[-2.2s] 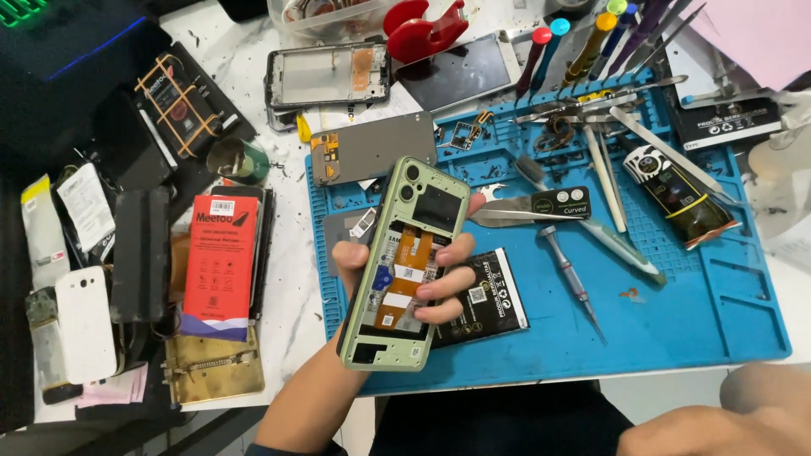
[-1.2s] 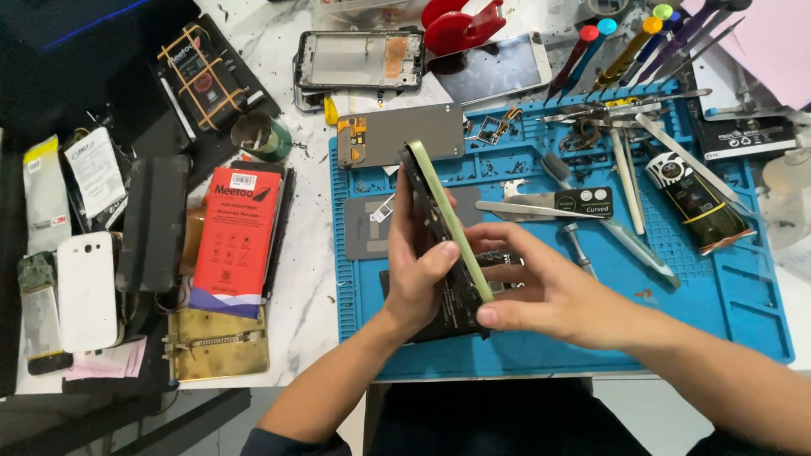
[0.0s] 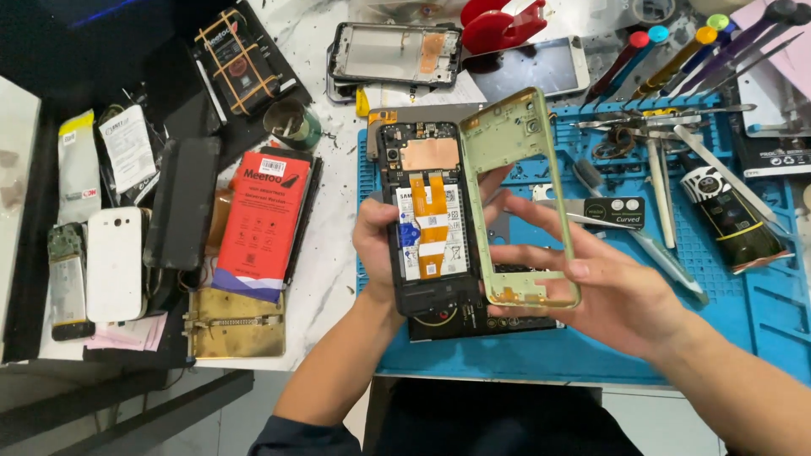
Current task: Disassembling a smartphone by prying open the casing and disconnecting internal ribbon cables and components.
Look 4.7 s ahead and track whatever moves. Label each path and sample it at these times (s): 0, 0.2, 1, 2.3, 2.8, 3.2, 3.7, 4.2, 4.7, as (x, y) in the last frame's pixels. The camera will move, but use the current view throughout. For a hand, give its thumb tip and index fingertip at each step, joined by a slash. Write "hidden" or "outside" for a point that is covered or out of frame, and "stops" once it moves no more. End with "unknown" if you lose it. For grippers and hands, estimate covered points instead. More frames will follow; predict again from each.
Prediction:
black smartphone body with orange ribbon cables: (428, 218) (423, 215) (330, 205) (395, 227) (424, 201) (427, 192) (428, 183) stops
light green phone frame: (520, 203) (520, 197) (567, 143) (426, 221) stops
thin metal pry tool: (667, 117) (667, 117) (667, 117) (667, 117) (667, 117) (667, 117) (667, 117) (659, 117) (604, 219)
small black plastic speaker cover: (438, 295) (437, 291) (366, 283) (432, 300) (454, 276) (457, 264) (459, 246) (473, 234) (498, 221)
left hand: (397, 208)/(478, 151) (392, 206)/(463, 152) (284, 200)/(366, 114) (378, 205)/(428, 182) (397, 175)/(461, 158) (396, 185)/(450, 158) (408, 189)/(439, 147) (453, 215)/(439, 142) (474, 214)/(460, 154)
right hand: (568, 269)/(508, 202) (567, 263)/(503, 201) (649, 197)/(547, 168) (476, 305)/(463, 289) (497, 276)/(486, 256) (730, 181)/(730, 176) (729, 123)/(714, 116) (744, 110)/(710, 100) (673, 236)/(630, 213)

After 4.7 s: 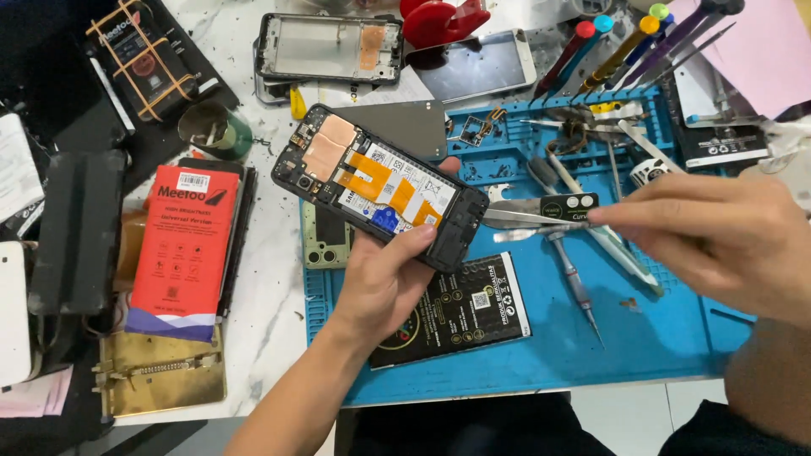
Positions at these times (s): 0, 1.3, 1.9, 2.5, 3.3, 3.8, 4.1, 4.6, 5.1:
black smartphone body with orange ribbon cables: (380, 189) (372, 183) (357, 183) (364, 184) (358, 179) (365, 180) (351, 177) (128, 275) (311, 221)
thin metal pry tool: (568, 223) (542, 239) (517, 230) (536, 235) (549, 168) (563, 171) stops
small black plastic speaker cover: (457, 229) (454, 228) (433, 218) (472, 236) (554, 359) (554, 359) (544, 357) (440, 252) hidden
small black charging port circuit board: hidden hidden hidden (444, 217) (441, 213) (449, 223) (440, 221) (275, 256) (404, 269)
left hand: (431, 226)/(411, 159) (439, 231)/(408, 162) (406, 219)/(371, 142) (414, 221)/(377, 145) (413, 218)/(372, 142) (421, 224)/(393, 152) (409, 222)/(380, 147) (224, 284)/(150, 212) (371, 275)/(357, 187)
right hand: (634, 234)/(592, 214) (570, 247)/(544, 237) (554, 245)/(522, 223) (534, 241)/(500, 234) (578, 189)/(559, 170) (555, 311)/(591, 308) (545, 384)/(537, 349) (464, 270)/(444, 233) (446, 225)/(437, 209)

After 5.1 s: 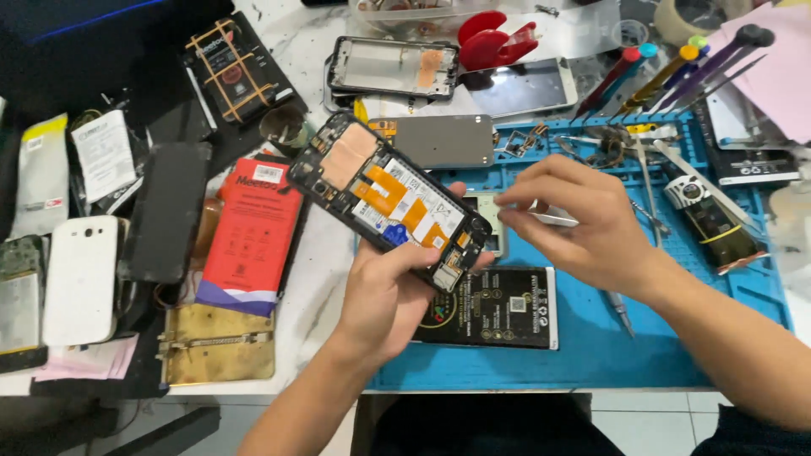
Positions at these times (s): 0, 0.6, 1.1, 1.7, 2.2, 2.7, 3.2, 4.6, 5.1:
black smartphone body with orange ribbon cables: (389, 203) (447, 184) (443, 183) (440, 187) (445, 191) (501, 230) (518, 248) (521, 251) (517, 256)
small black charging port circuit board: (468, 250) (511, 243) (517, 241) (519, 242) (520, 244) (526, 306) (536, 315) (536, 324) (532, 340)
left hand: (440, 251)/(428, 177) (492, 240)/(494, 184) (490, 245)/(490, 185) (483, 241)/(499, 186) (482, 242)/(490, 182) (517, 274)/(544, 232) (529, 291)/(552, 258) (534, 296)/(559, 266) (522, 301)/(556, 263)
right hand: (505, 214)/(498, 200) (522, 255)/(517, 246) (535, 253)/(528, 250) (538, 256)/(532, 254) (534, 256)/(539, 235) (565, 218)/(568, 204) (556, 225)/(551, 208) (570, 219)/(568, 211) (572, 219)/(569, 212)

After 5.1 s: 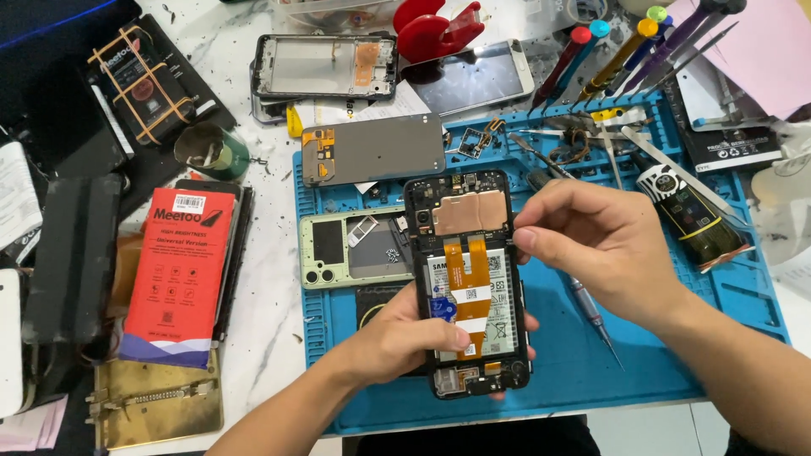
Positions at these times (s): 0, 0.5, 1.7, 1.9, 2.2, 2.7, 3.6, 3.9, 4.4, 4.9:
black smartphone body with orange ribbon cables: (468, 282) (495, 313) (429, 250) (417, 239) (410, 240) (406, 231) (429, 249) (435, 255) (436, 258) (439, 268)
small black charging port circuit board: (488, 381) (481, 401) (467, 343) (468, 324) (469, 320) (462, 310) (474, 335) (477, 335) (476, 337) (474, 343)
left hand: (473, 339)/(514, 284) (493, 366)/(522, 334) (442, 293)/(477, 242) (435, 286)/(467, 231) (442, 278)/(462, 235) (446, 273)/(466, 238) (461, 302)/(465, 248) (468, 311)/(469, 247) (465, 306)/(470, 250) (465, 305)/(480, 258)
right hand: (523, 239)/(520, 230) (531, 218)/(518, 210) (540, 221)/(536, 207) (494, 292)/(491, 281) (479, 311)/(478, 290) (478, 321)/(467, 296) (487, 304)/(476, 285) (486, 297)/(476, 282) (482, 295)/(476, 282) (490, 297)/(478, 282)

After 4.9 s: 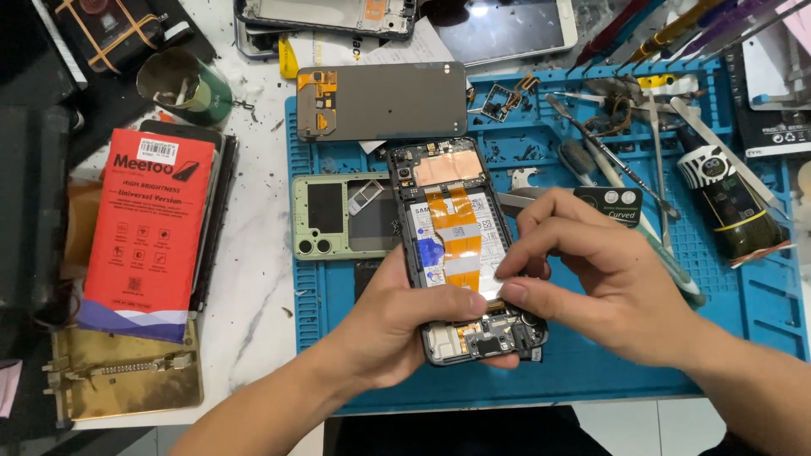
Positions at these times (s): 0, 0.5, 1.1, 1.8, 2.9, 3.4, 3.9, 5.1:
black smartphone body with orange ribbon cables: (459, 251) (451, 241) (397, 204) (379, 203) (397, 320) (367, 265) (366, 264) (397, 223)
small black charging port circuit board: (494, 339) (501, 339) (490, 292) (481, 285) hidden (488, 288) (488, 291) (490, 308)
left hand: (491, 299)/(503, 241) (496, 312)/(502, 238) (483, 283)/(475, 221) (470, 274)/(457, 210) (487, 293)/(474, 233) (472, 283)/(444, 218) (478, 286)/(447, 221) (475, 285)/(465, 217)
right hand: (516, 290)/(503, 271) (515, 294)/(505, 275) (500, 305)/(502, 274) (507, 280)/(497, 261) (487, 293)/(496, 275) (497, 273)/(493, 259) (493, 275)/(494, 261) (562, 256)/(534, 243)

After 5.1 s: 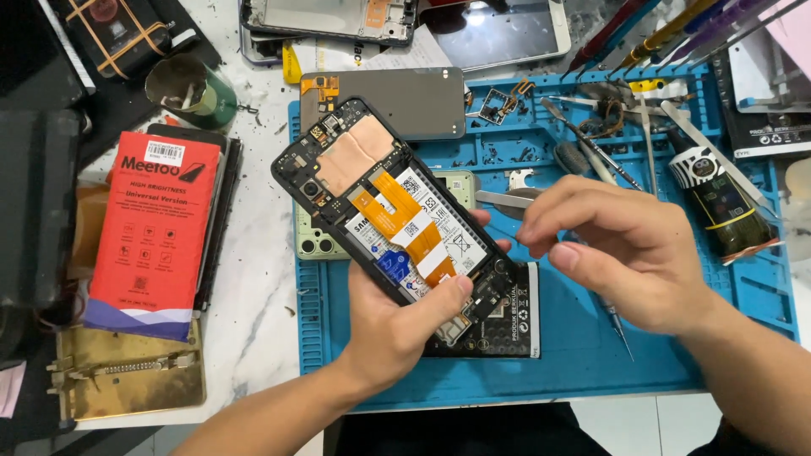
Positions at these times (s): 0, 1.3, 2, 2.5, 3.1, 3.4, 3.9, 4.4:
black smartphone body with orange ribbon cables: (395, 220) (426, 210) (418, 204) (421, 205) (436, 217) stops
small black charging port circuit board: (485, 301) (486, 298) (516, 307) (601, 234) (734, 298) (738, 304) (727, 305) (715, 307)
left hand: (471, 278)/(461, 214) (463, 282)/(484, 223) (455, 281)/(471, 210) (457, 285)/(483, 211) (470, 288)/(492, 216) (479, 285)/(494, 216) (476, 293)/(498, 222) (475, 294)/(496, 223)
right hand: (554, 250)/(527, 239) (485, 308)/(485, 276) (530, 325)/(538, 312) (613, 236)/(583, 216) (725, 289)/(736, 301) (733, 297)/(739, 302) (736, 294)/(727, 297) (719, 292)/(707, 294)

